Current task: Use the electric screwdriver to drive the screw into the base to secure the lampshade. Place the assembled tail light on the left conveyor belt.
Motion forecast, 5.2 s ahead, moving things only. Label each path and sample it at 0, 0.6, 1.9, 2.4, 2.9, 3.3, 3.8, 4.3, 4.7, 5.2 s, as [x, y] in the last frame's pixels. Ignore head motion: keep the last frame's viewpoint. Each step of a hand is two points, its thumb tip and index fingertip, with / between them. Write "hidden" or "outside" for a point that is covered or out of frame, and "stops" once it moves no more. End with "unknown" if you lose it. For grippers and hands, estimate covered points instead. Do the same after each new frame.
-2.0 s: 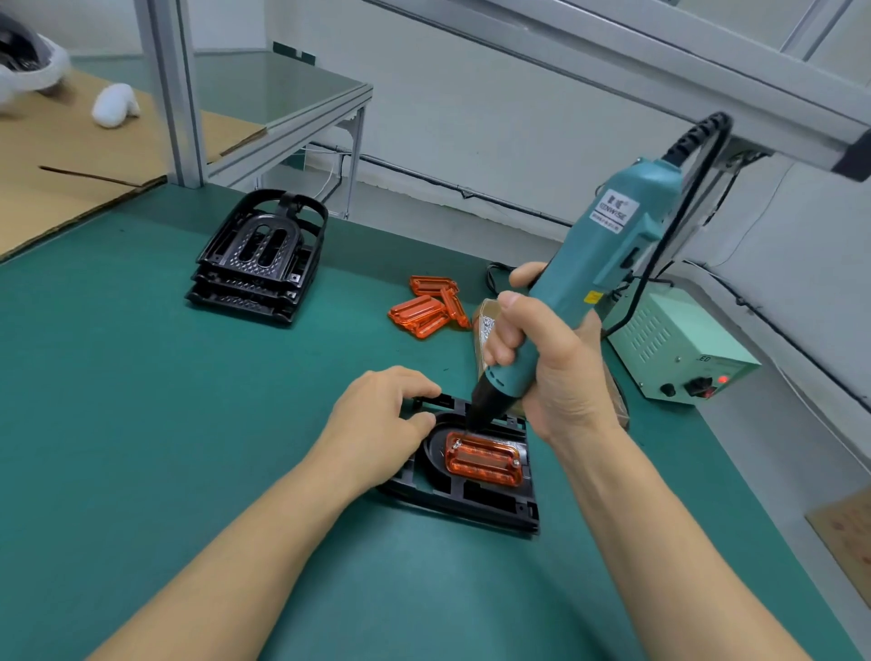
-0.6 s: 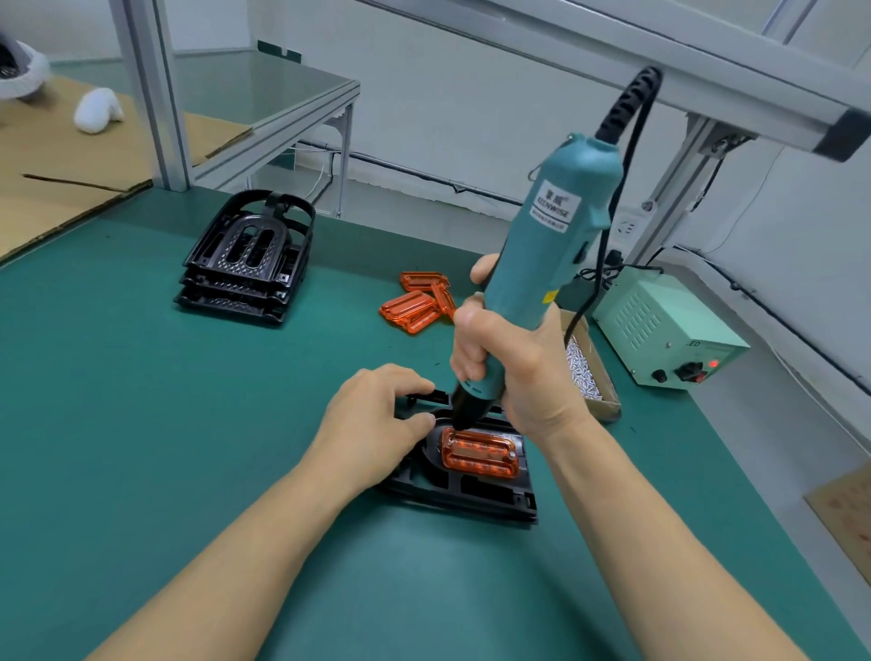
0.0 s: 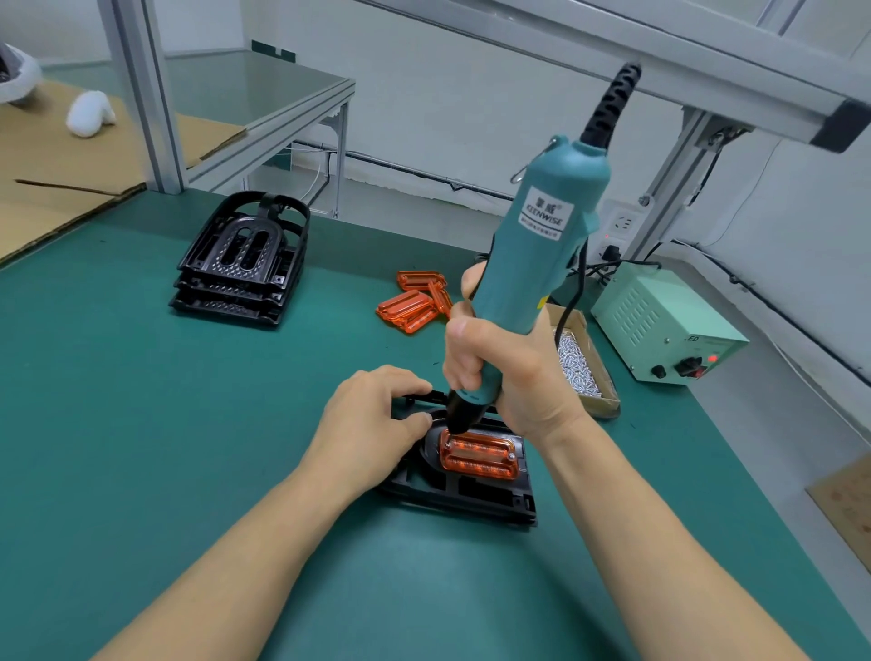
teal electric screwdriver: [527, 273] [536, 274] [735, 483] [692, 480] [692, 475] stops
black tail light with orange lampshade: [456, 459] [456, 462] [461, 456] [462, 457] [461, 459] [452, 468] [461, 347] [447, 338] [435, 330] [423, 326]
left hand: [426, 408]/[434, 380] [427, 408]/[437, 378] [431, 406]/[442, 380] [432, 407]/[443, 382] [432, 411]/[445, 381] [428, 414]/[454, 364] [431, 347]/[405, 276] [395, 326]/[382, 278] [380, 306]/[376, 279] [366, 299]/[365, 281]
right hand: [447, 325]/[471, 317] [454, 325]/[464, 290] [675, 447]/[707, 468] [635, 438]/[687, 468] [553, 402]/[559, 374] [465, 428]/[450, 388] [497, 349]/[488, 326] [491, 327]/[466, 318] [477, 318]/[460, 331] [465, 313]/[447, 323]

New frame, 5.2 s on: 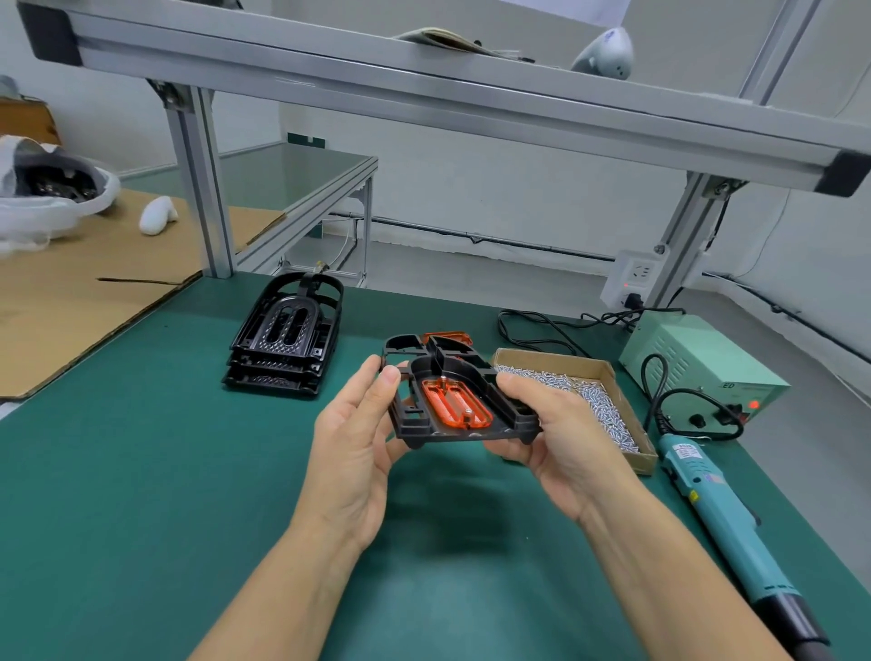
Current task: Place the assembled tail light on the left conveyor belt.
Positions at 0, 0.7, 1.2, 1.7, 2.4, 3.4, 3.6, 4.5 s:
black tail light with orange lampshade: [452, 394] [384, 399] [273, 418] [53, 437] outside outside outside outside
left hand: [399, 374]/[396, 353] [380, 390]/[327, 337] [284, 426]/[245, 353] [72, 441]/outside outside outside outside outside
right hand: [491, 378]/[474, 390] [428, 385]/[407, 367] [324, 404]/[340, 353] [130, 408]/[157, 350] outside outside outside outside

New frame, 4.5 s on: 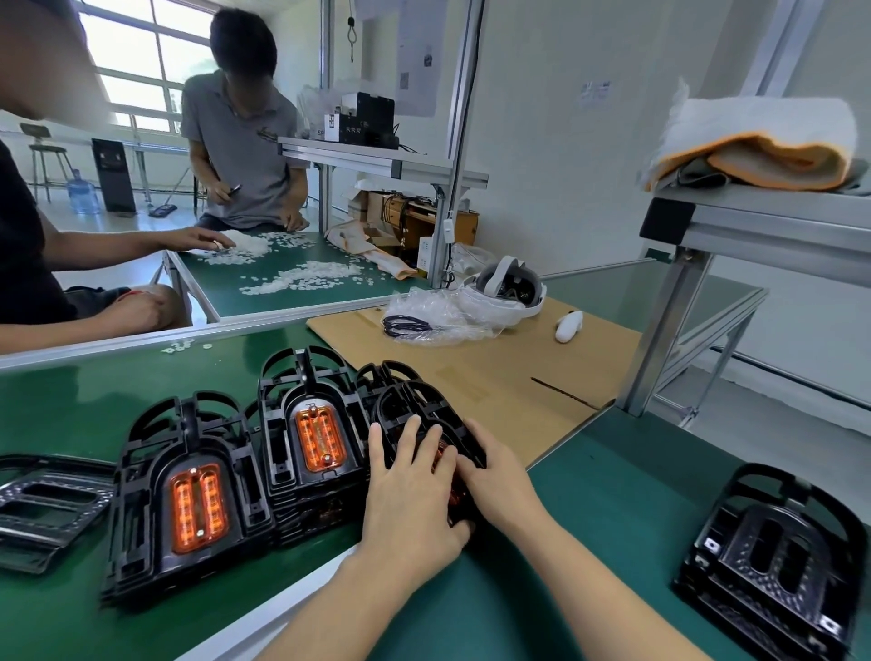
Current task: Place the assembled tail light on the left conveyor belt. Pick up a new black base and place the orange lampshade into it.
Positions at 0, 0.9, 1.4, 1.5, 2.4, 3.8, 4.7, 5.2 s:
black tail light with orange lampshade: [429, 443] [461, 470] [520, 414] [519, 419] [512, 429] [616, 508] stops
black plastic base: [778, 552] [778, 552] [778, 552] [778, 552] [778, 552] [819, 573] outside outside
left hand: [477, 506]/[456, 426] [507, 529]/[482, 455] [528, 455]/[533, 417] [528, 451]/[533, 419] [554, 462]/[553, 420] [734, 546]/[742, 524] outside outside
right hand: [456, 452]/[454, 413] [493, 477]/[474, 464] [555, 426]/[544, 423] [556, 428]/[543, 424] [579, 473]/[586, 427] outside outside outside

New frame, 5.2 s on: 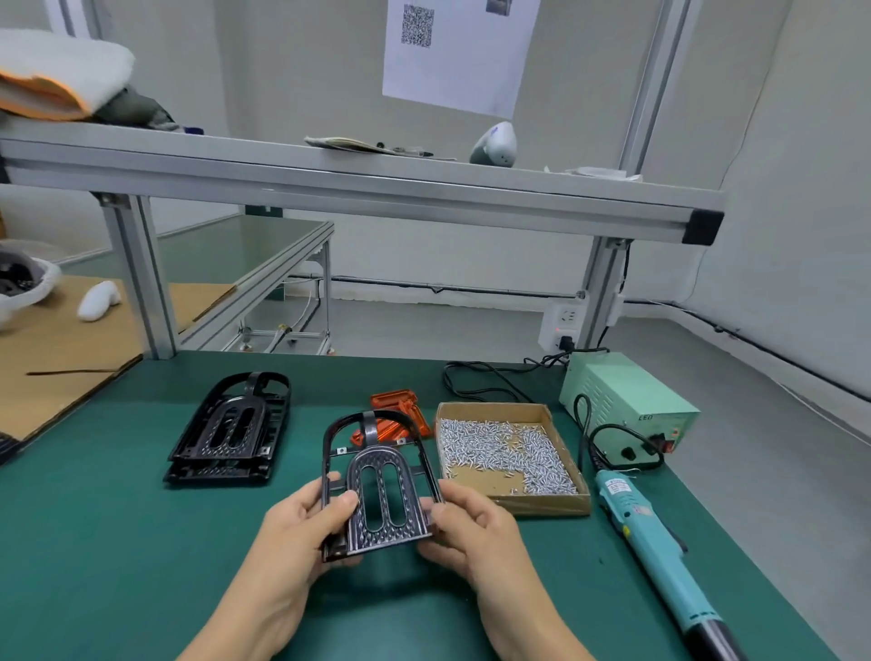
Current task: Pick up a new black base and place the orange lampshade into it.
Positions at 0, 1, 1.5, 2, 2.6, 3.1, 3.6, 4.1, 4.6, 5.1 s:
black plastic base: [381, 487] [365, 585] [379, 583] [379, 571] [387, 584] [387, 584] [387, 584] [387, 584] [383, 578] [391, 581]
orange lampshade: [373, 430] [373, 430] [373, 430] [374, 435] [387, 448] [407, 498] [403, 510] [423, 496] [415, 557] [415, 564]
left hand: [358, 497]/[371, 482] [337, 542]/[340, 506] [331, 522]/[342, 492] [303, 519]/[336, 488] [329, 479]/[334, 442] [384, 511]/[384, 460] [382, 489]/[389, 462] [391, 484]/[411, 474] [352, 507]/[376, 499] [386, 538]/[395, 518]
right hand: [424, 511]/[419, 496] outside/[360, 620] [392, 417]/[366, 397] [391, 431]/[359, 414] [403, 448]/[369, 457] [434, 472]/[396, 512] [409, 506]/[390, 507] [441, 482]/[436, 466] [439, 536]/[433, 548] [438, 540]/[444, 558]

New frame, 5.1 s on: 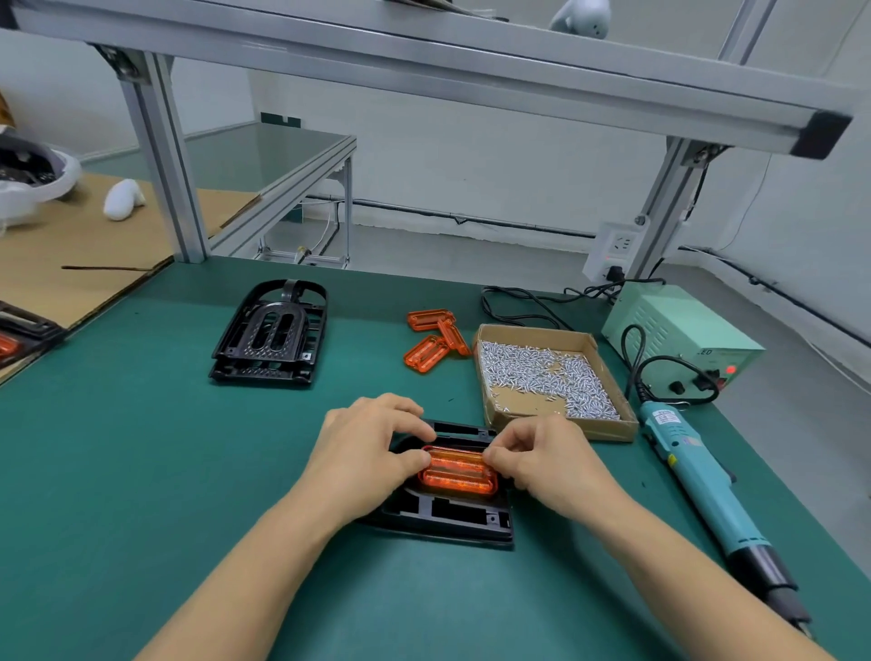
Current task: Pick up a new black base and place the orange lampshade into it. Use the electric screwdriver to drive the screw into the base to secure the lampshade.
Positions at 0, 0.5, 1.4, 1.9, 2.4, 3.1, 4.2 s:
teal electric screwdriver: [713, 497] [713, 497] [728, 498] [779, 449] [857, 363] [820, 362] [837, 361]
orange lampshade: [457, 472] [456, 480] [466, 487] [471, 494] stops
left hand: [434, 445]/[443, 427] [438, 467]/[445, 441] [462, 475]/[466, 435] [469, 448]/[481, 432] [516, 385]/[519, 387] [517, 392]/[530, 402] [533, 413]/[535, 399]
right hand: [483, 451]/[490, 468] [480, 455]/[487, 468] [674, 494]/[718, 474] [706, 460]/[712, 427] [714, 341]/[756, 328] [683, 351]/[724, 345] [715, 339]/[747, 338]

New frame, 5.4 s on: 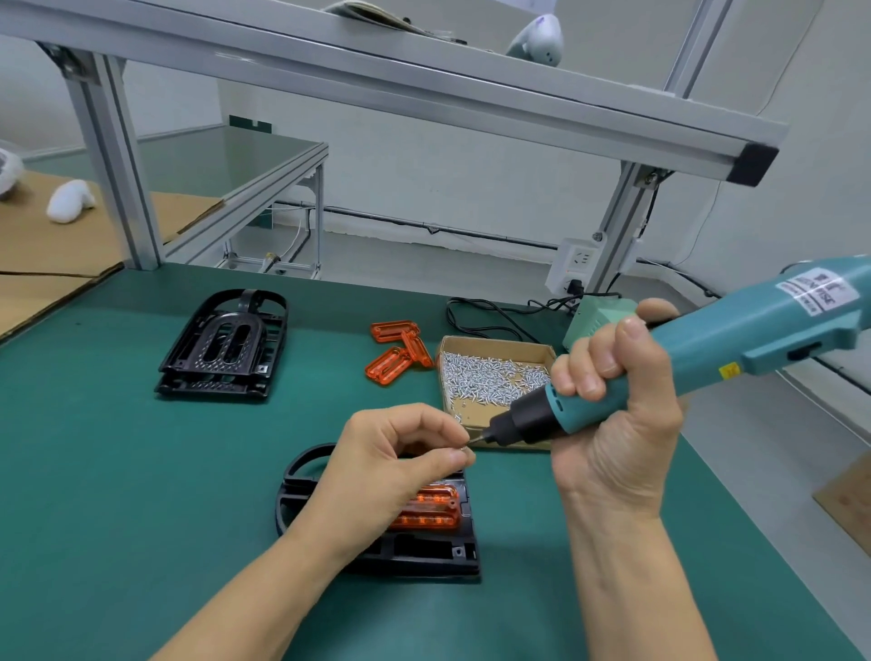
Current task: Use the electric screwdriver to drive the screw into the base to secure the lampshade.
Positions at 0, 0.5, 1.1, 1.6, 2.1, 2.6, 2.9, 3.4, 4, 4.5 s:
teal electric screwdriver: [694, 352] [688, 355] [675, 363] [655, 368] [599, 347] [560, 345] [532, 340] [522, 341] [521, 351] [513, 352]
small silver screw: [467, 444] [462, 451] [457, 456] [453, 455] [459, 489] [450, 500] [446, 502] [443, 509] stops
left hand: [473, 460]/[474, 443] [465, 454]/[451, 428] [452, 456]/[458, 449] [448, 454]/[452, 431] [411, 483]/[462, 495] [407, 487]/[462, 496] [410, 487]/[463, 497] [419, 492]/[461, 503] stops
right hand: [610, 322]/[634, 310] [606, 327]/[627, 314] [587, 340]/[611, 326] [579, 341]/[601, 334] [523, 347]/[542, 330] [487, 357]/[501, 340] [457, 362]/[473, 341] [447, 373]/[456, 346] [446, 384]/[463, 363] [439, 390]/[454, 364]

